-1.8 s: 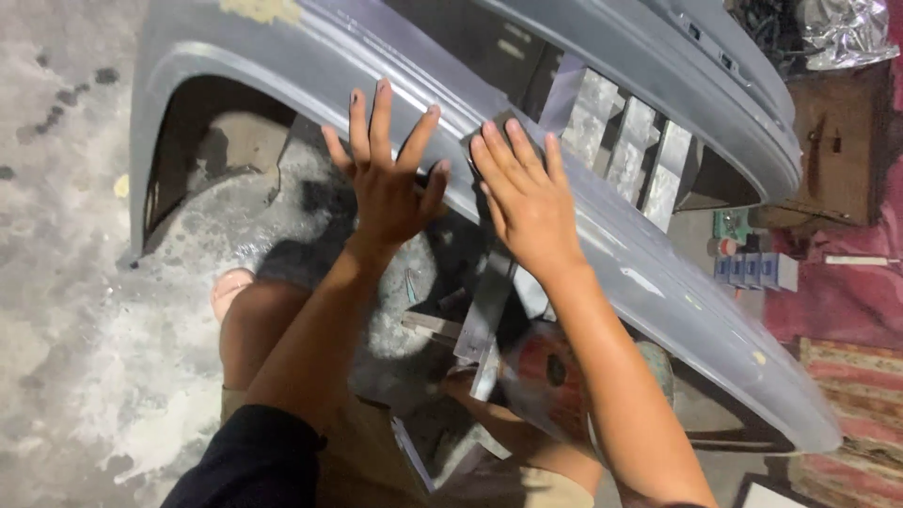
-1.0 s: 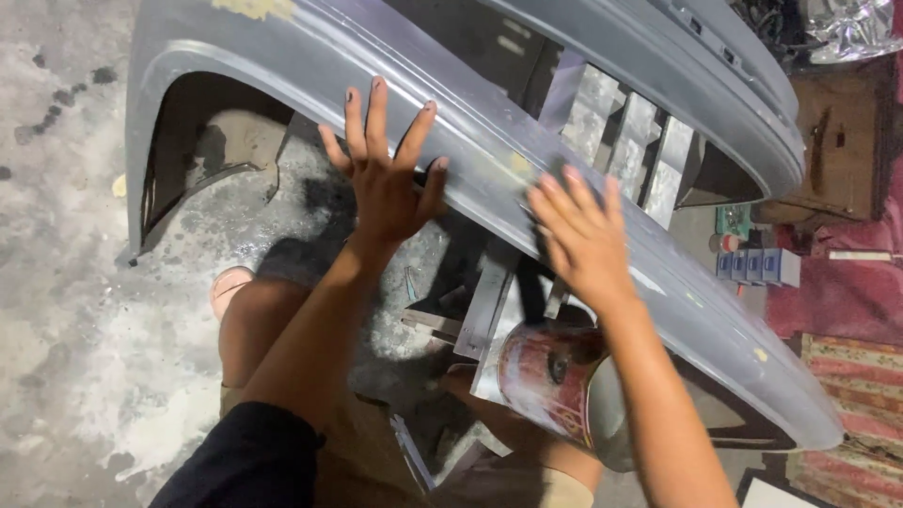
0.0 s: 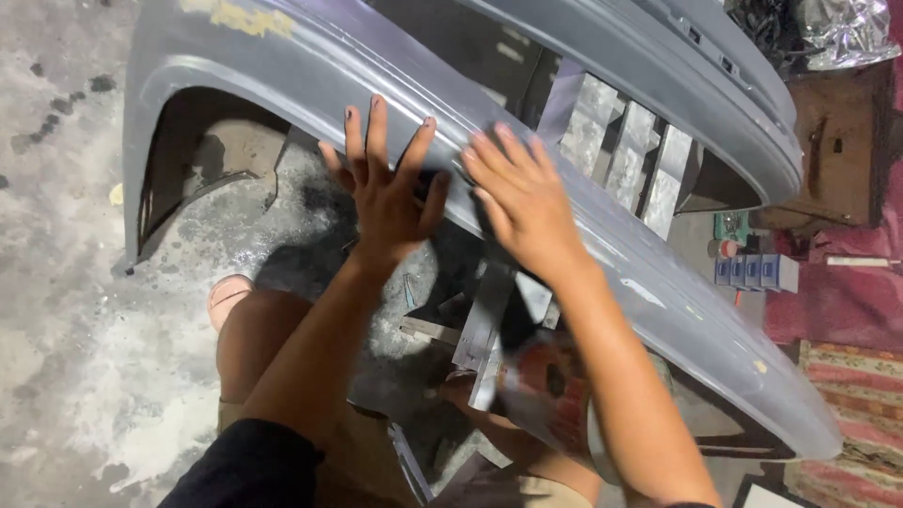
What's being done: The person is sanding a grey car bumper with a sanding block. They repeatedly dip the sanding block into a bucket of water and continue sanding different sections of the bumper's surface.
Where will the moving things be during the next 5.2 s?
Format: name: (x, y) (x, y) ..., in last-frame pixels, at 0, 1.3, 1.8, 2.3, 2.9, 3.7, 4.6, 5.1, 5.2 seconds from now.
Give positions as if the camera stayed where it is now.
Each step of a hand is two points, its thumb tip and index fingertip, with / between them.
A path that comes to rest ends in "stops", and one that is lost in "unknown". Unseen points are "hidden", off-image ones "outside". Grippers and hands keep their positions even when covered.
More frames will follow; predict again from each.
dark sandpaper-wrapped yellow sanding block: hidden hidden hidden hidden hidden (542, 168) (558, 161) (558, 154) (538, 136)
left hand: (445, 169)/(433, 122) (455, 181)/(457, 132) (552, 238)/(567, 199) (515, 181)/(510, 150) (542, 213)/(536, 179) (489, 190)/(482, 137) (489, 181)/(481, 136) stops
right hand: (479, 189)/(464, 155) (582, 225)/(577, 188) (583, 214)/(575, 182) (582, 214)/(572, 184) (581, 213)/(570, 183) (543, 188)/(522, 174) (554, 177)/(559, 150) (532, 168)/(542, 142) (510, 154)/(520, 122)

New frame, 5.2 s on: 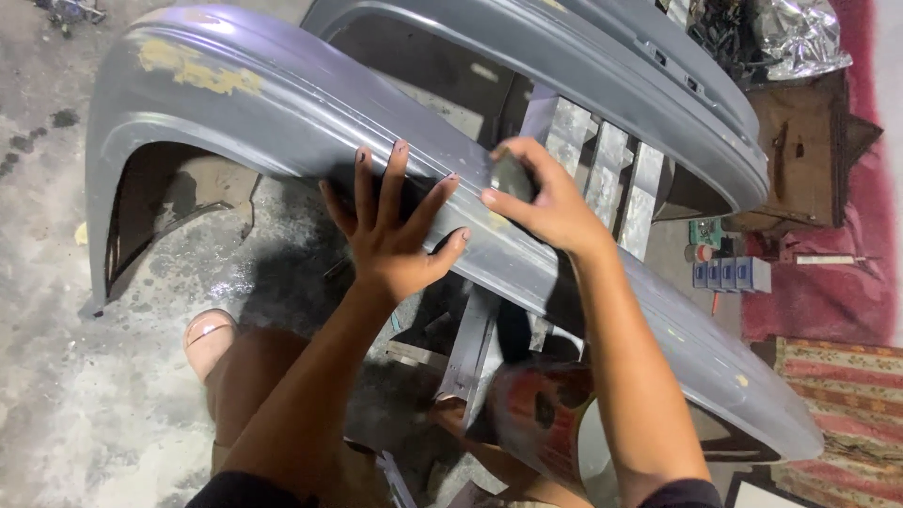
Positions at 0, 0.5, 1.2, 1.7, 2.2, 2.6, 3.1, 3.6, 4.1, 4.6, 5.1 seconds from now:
dark sandpaper-wrapped yellow sanding block: (511, 178) (509, 173) (566, 216) (535, 206) (505, 224) (512, 174) (524, 215) (506, 210) (503, 200) (521, 210) (524, 204)
left hand: (462, 220)/(452, 178) (464, 217)/(454, 177) (465, 218)/(456, 179) (461, 219)/(453, 182) (455, 217)/(443, 173) (439, 200)/(428, 156) (461, 188)/(440, 191) (459, 168)/(439, 162) (462, 173)/(446, 172) (468, 176)/(452, 173) (471, 175)/(449, 172)
right hand: (484, 196)/(493, 164) (482, 192)/(495, 167) (543, 210)/(556, 214) (520, 219)/(545, 176) (488, 241)/(501, 196) (511, 170)/(503, 160) (511, 222)/(525, 226) (488, 208)/(506, 214) (483, 204)/(490, 204) (499, 217)/(504, 214) (505, 217)/(512, 220)

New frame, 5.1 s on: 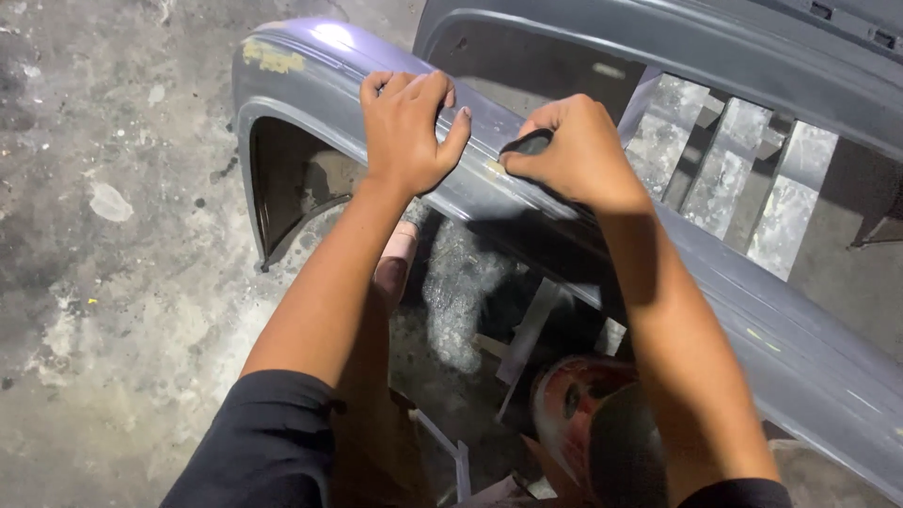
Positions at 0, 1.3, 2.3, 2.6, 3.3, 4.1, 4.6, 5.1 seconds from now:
dark sandpaper-wrapped yellow sanding block: (528, 144) (529, 145) (540, 149) (499, 125) (536, 144) (597, 158) (597, 152) (603, 148)
left hand: (462, 111)/(443, 110) (463, 108)/(443, 109) (466, 107)/(444, 110) (463, 111)/(443, 110) (468, 108)/(443, 109) (482, 120)/(462, 94) (518, 167)/(489, 127) (475, 140)/(490, 127)
right hand: (508, 158)/(515, 161) (508, 158)/(524, 160) (519, 164)/(527, 167) (488, 141)/(505, 146) (513, 161)/(532, 163) (592, 137)/(588, 159) (592, 137)/(581, 151) (598, 132)/(589, 150)

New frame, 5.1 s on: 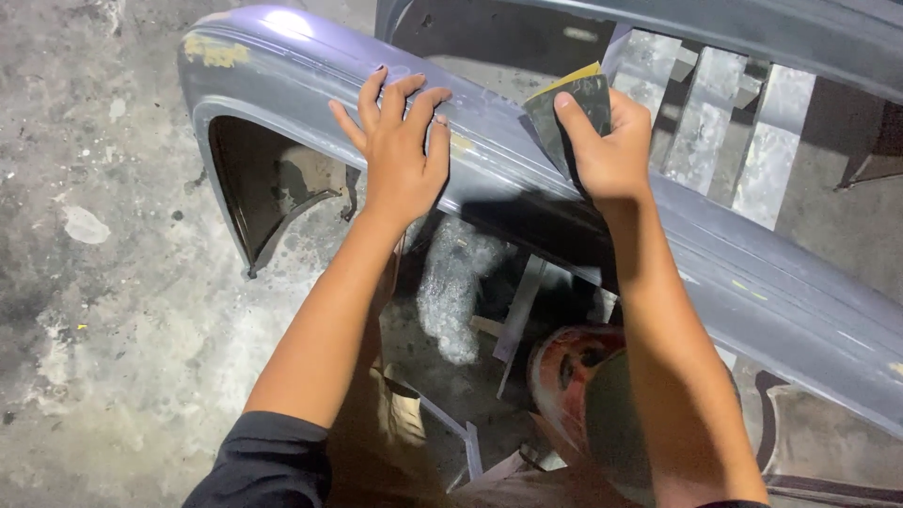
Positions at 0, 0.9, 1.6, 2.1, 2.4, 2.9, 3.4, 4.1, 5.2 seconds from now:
dark sandpaper-wrapped yellow sanding block: (570, 113) (564, 121) (524, 140) (482, 129) (496, 133) (511, 137) (517, 139) (497, 126) (553, 120)
left hand: (437, 119)/(451, 104) (440, 129)/(452, 106) (437, 126)/(447, 103) (413, 93)/(416, 99) (413, 91)/(413, 94) (421, 91)/(414, 93) (417, 89)/(410, 94) (422, 82)/(408, 95) (479, 141)/(427, 99)
right hand: (563, 97)/(555, 117) (553, 103)/(563, 107) (494, 188)/(499, 155) (465, 155)/(458, 150) (484, 162)/(475, 151) (503, 164)/(490, 157) (509, 169)/(495, 158) (483, 154)/(471, 145) (544, 132)/(531, 137)

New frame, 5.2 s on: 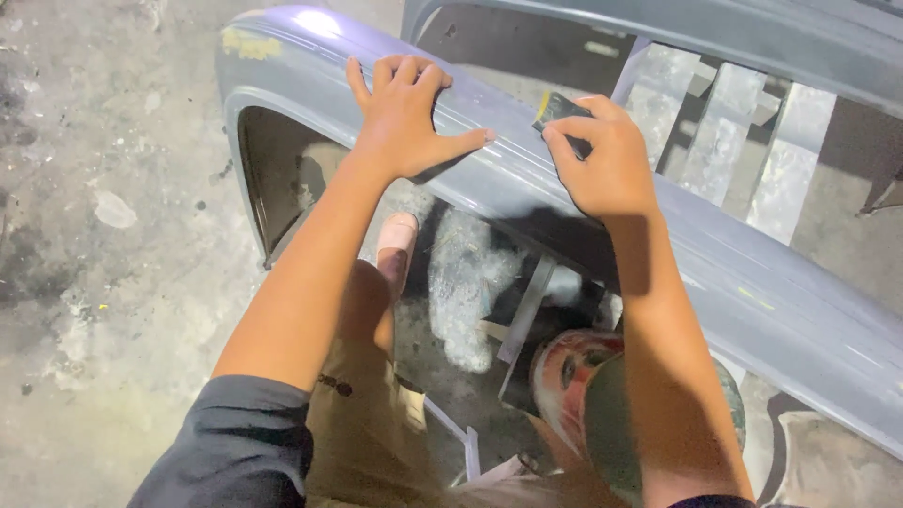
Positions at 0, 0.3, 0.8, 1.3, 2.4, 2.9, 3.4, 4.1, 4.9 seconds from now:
dark sandpaper-wrapped yellow sanding block: (564, 120) (564, 121) (519, 135) (512, 128) (512, 125) (479, 113) (553, 139) (531, 154) (478, 109)
left hand: (491, 136)/(444, 95) (478, 128)/(449, 90) (455, 113)/(450, 89) (449, 107)/(451, 88) (438, 98)/(451, 89) (434, 97)/(453, 90) (455, 127)/(450, 90) (454, 126)/(451, 94) (455, 113)/(432, 128)
right hand: (554, 130)/(542, 136) (555, 131)/(545, 137) (509, 166)/(496, 155) (501, 150)/(490, 147) (503, 154)/(489, 142) (466, 140)/(455, 132) (523, 139)/(576, 83) (534, 161)/(515, 162) (481, 133)/(477, 114)

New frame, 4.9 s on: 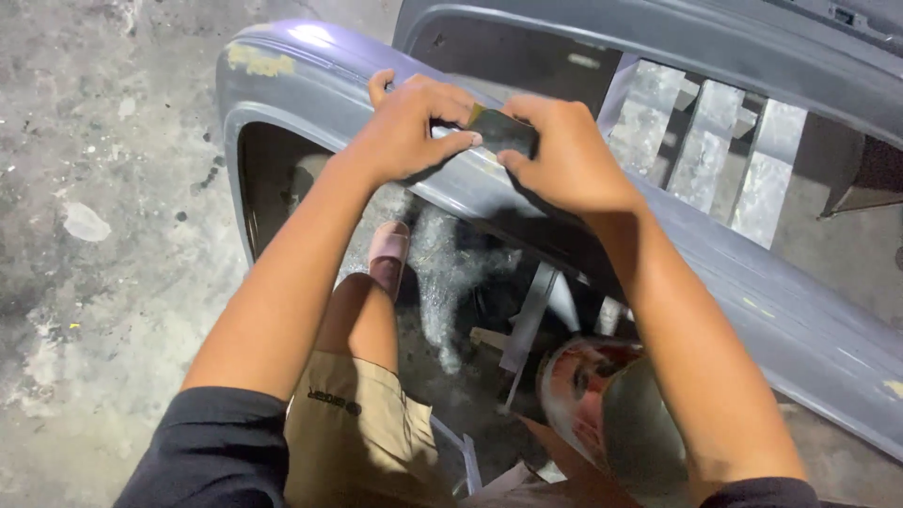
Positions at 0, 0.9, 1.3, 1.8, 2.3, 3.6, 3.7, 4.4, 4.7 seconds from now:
dark sandpaper-wrapped yellow sanding block: (501, 131) (495, 137) (495, 145) (525, 157) (481, 132) (515, 150) (546, 156) (645, 134) (645, 136)
left hand: (478, 134)/(454, 149) (465, 136)/(467, 129) (470, 142)/(482, 140) (500, 159)/(497, 160) (462, 132)/(468, 122) (481, 151)/(483, 140) (493, 155)/(503, 145) (510, 212)/(516, 161) (504, 200)/(503, 160)
right hand: (504, 155)/(501, 136) (506, 156)/(529, 153) (522, 165)/(521, 161) (545, 177)/(550, 175) (502, 151)/(511, 148) (538, 169)/(538, 161) (559, 178)/(562, 163) (610, 167)/(635, 157) (613, 169)/(638, 155)

